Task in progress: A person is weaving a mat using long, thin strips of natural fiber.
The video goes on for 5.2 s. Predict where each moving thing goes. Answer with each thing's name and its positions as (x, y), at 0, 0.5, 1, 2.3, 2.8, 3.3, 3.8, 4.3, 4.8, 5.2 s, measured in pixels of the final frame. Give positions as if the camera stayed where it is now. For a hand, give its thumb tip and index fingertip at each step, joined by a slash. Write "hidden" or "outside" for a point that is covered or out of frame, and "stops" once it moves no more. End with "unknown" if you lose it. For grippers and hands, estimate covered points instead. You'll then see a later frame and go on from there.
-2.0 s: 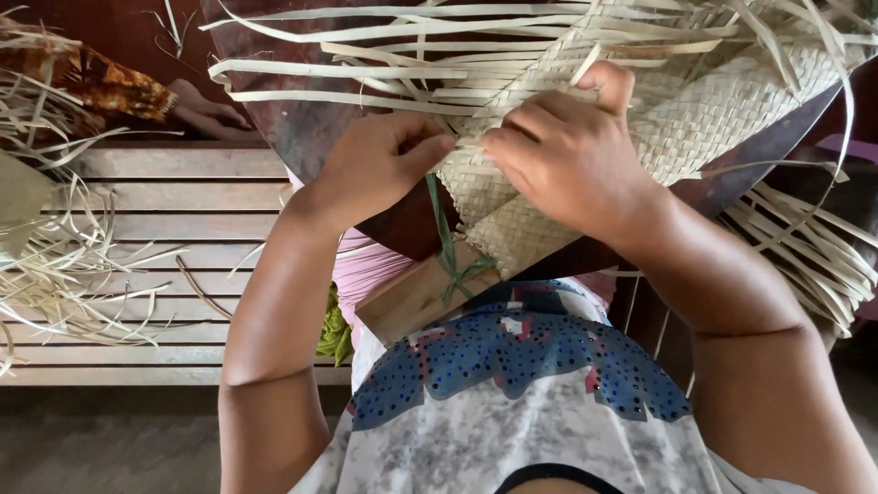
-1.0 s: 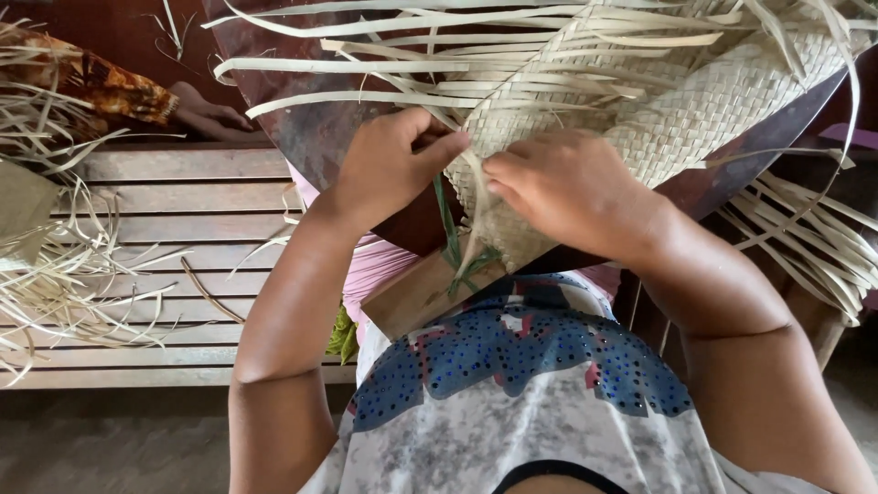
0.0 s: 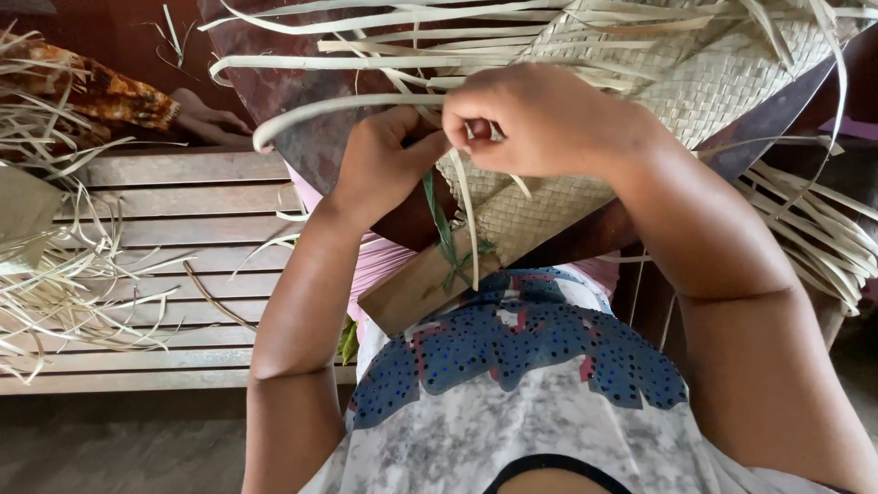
woven fiber mat: (642, 93) (637, 109) (642, 108) (644, 105) (654, 101) (656, 103) (655, 99) (640, 105) (624, 105) (628, 108)
pale fiber strip: (468, 213) (479, 212) (483, 142) (455, 218) (457, 217) (479, 202) (486, 192) (482, 166) (497, 189) (490, 54)
left hand: (448, 137)/(418, 160) (450, 133)/(443, 151) (446, 128)/(435, 135) (444, 134)/(435, 125) (450, 129)/(449, 135) (442, 115)/(445, 132) (423, 136)/(438, 116) (419, 123)/(399, 163) (439, 128)/(441, 151) (427, 128)/(427, 142)
right hand: (471, 143)/(467, 158) (472, 128)/(474, 126) (489, 128)/(485, 124) (469, 103)/(482, 108) (491, 109)/(496, 107) (499, 111)/(509, 120) (490, 117)/(495, 121) (456, 126)/(443, 141) (460, 168)/(454, 150) (454, 102)/(464, 86)

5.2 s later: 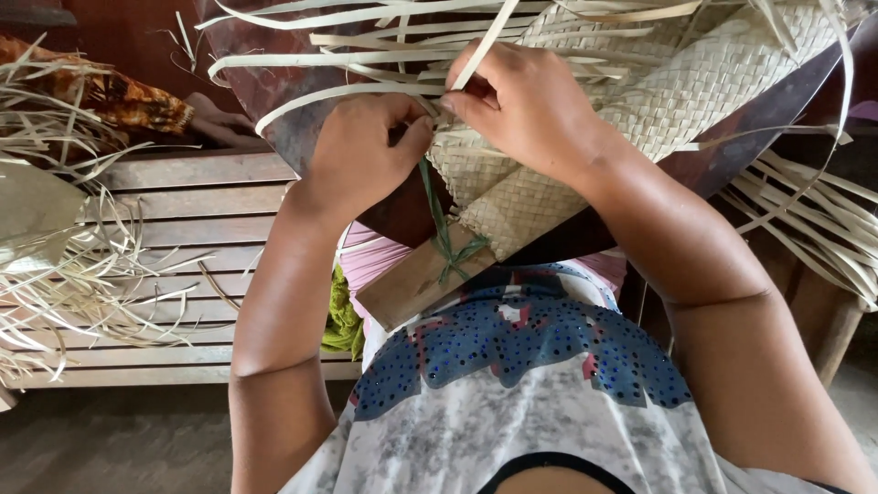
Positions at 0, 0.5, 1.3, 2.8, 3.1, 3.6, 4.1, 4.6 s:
woven fiber mat: (624, 99) (637, 79) (654, 87) (623, 101) (618, 100) (614, 99) (621, 95) (628, 81)
pale fiber strip: (483, 48) (513, 52) (454, 48) (458, 62) (456, 61) (460, 60) (465, 63) (482, 37)
left hand: (422, 124)/(423, 139) (431, 117)/(407, 141) (420, 124)/(435, 127) (428, 141)/(428, 135) (421, 137)/(423, 152) (431, 136)/(418, 154) (433, 140)/(426, 163) (437, 146)/(438, 166)
right hand: (448, 98)/(457, 82) (452, 127)/(449, 116) (450, 106)/(428, 117) (454, 144)/(455, 139) (458, 141)/(456, 143) (463, 153)/(458, 134) (478, 155)/(476, 149) (446, 152)/(442, 146)

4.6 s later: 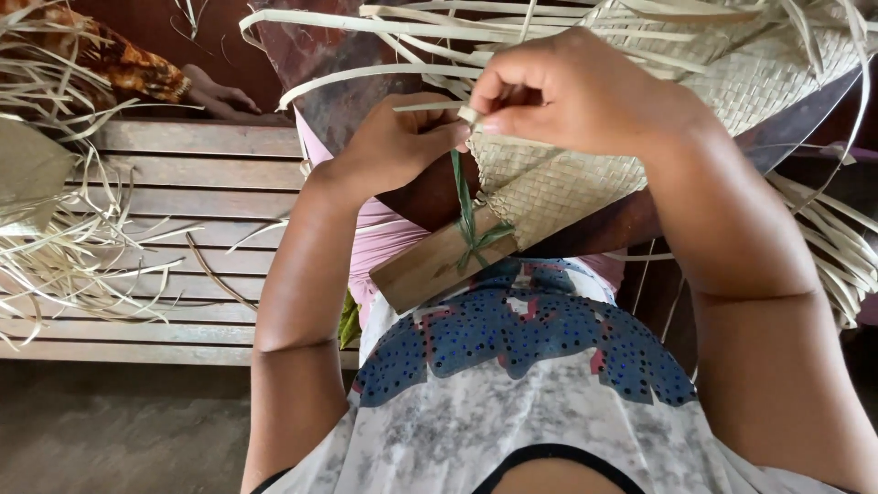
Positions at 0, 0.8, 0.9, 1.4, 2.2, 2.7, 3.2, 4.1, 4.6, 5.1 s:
woven fiber mat: (672, 75) (660, 72) (657, 65) (664, 58) (670, 69) (666, 80) (646, 100) (666, 96) (659, 96) (646, 109)
pale fiber strip: (528, 21) (501, 17) (502, 15) (502, 15) (497, 21) (498, 57) (505, 56) (499, 29) (503, 49) (495, 63)
left hand: (469, 127)/(467, 147) (464, 127)/(466, 147) (466, 124)/(467, 147) (459, 133)/(467, 149) (471, 143)/(475, 129) (479, 127)/(478, 146) (482, 133)/(489, 137) (474, 136)/(465, 150) (471, 128)/(468, 149) (473, 131)/(486, 128)
right hand: (485, 130)/(481, 124) (468, 116)/(463, 111) (471, 113)/(466, 108) (483, 115)/(440, 100) (493, 110)/(443, 99) (506, 120)/(501, 125) (499, 115)/(511, 123) (480, 127)/(472, 111) (493, 106)/(504, 114) (487, 138)/(504, 131)

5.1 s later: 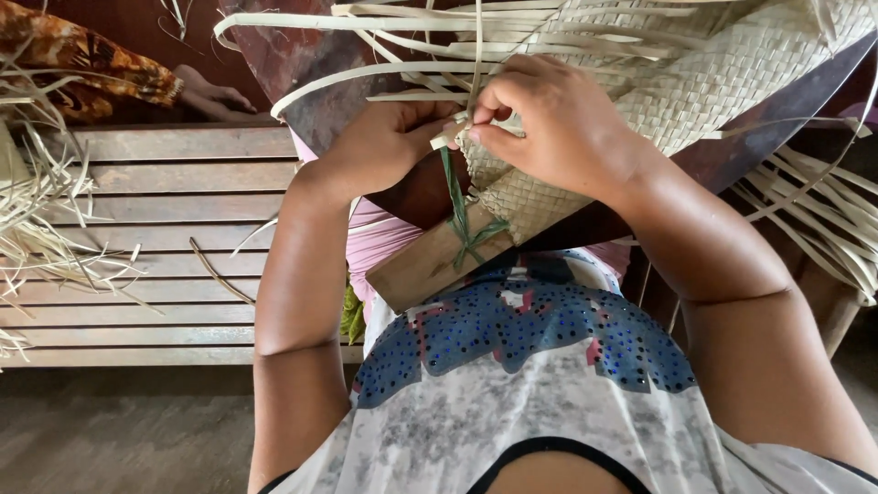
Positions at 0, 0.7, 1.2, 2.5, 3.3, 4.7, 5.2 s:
woven fiber mat: (638, 93) (639, 94) (675, 93) (639, 94) (638, 93) (648, 96) (645, 97)
left hand: (458, 125)/(472, 121) (460, 131)/(470, 121) (454, 127)/(460, 134) (457, 116)/(455, 129) (467, 115)/(400, 132) (454, 105)/(427, 142) (461, 112)/(460, 118)
right hand: (473, 133)/(489, 125) (486, 117)/(494, 127) (542, 115)/(555, 127) (481, 120)/(478, 127) (480, 127)/(473, 121) (505, 88)/(504, 117) (509, 103)/(494, 112)

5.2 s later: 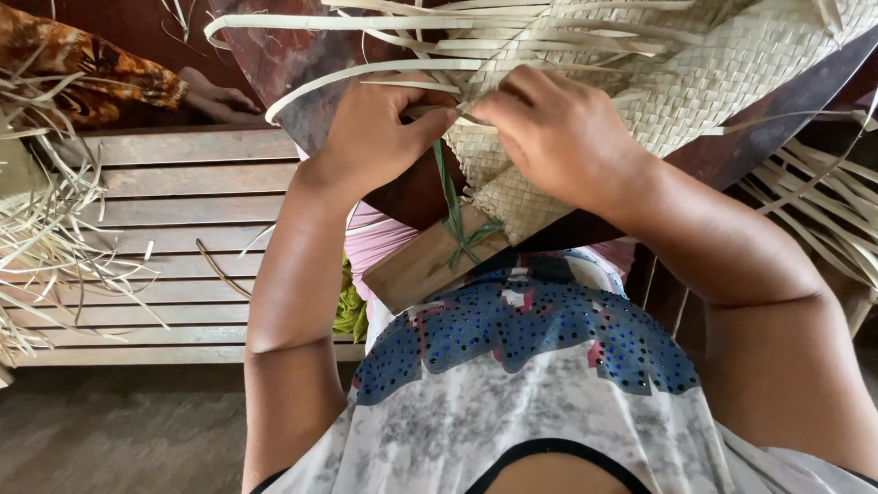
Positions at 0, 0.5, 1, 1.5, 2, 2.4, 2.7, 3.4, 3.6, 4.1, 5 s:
woven fiber mat: (642, 93) (653, 83) (646, 81) (648, 85) (663, 85) (655, 85) (658, 81) (649, 86) (645, 85) (643, 89) (595, 120)
long pale fiber strip: (357, 69) (357, 69) (402, 61) (362, 68) (357, 72) (351, 71) (371, 98) (362, 110) (364, 117) (364, 123) (368, 124)
left hand: (456, 112)/(456, 118) (433, 116)/(398, 130) (390, 123)/(373, 120) (442, 140)/(432, 133) (458, 120)/(459, 115) (453, 119)/(435, 116) (464, 120)/(456, 113) (436, 111)/(444, 103) (455, 112)/(443, 110) (453, 114)/(448, 103) (452, 107)/(453, 103)
right hand: (504, 102)/(489, 112) (480, 58)/(490, 71) (450, 95)/(451, 89) (482, 88)/(481, 102) (525, 60)/(523, 72) (458, 108)/(452, 15) (482, 116)/(475, 85) (484, 117)/(476, 112) (482, 115)/(478, 107) (500, 119)/(473, 113) (582, 123)/(583, 123)

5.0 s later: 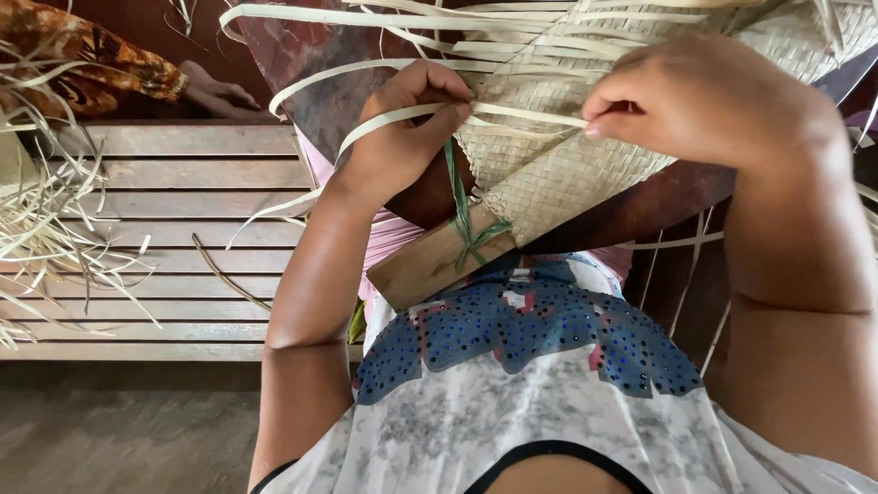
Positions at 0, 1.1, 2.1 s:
woven fiber mat: (604, 123) (659, 68) (589, 122)
right hand: (590, 126)/(590, 127) (477, 97)/(488, 90) (551, 49)/(496, 33)

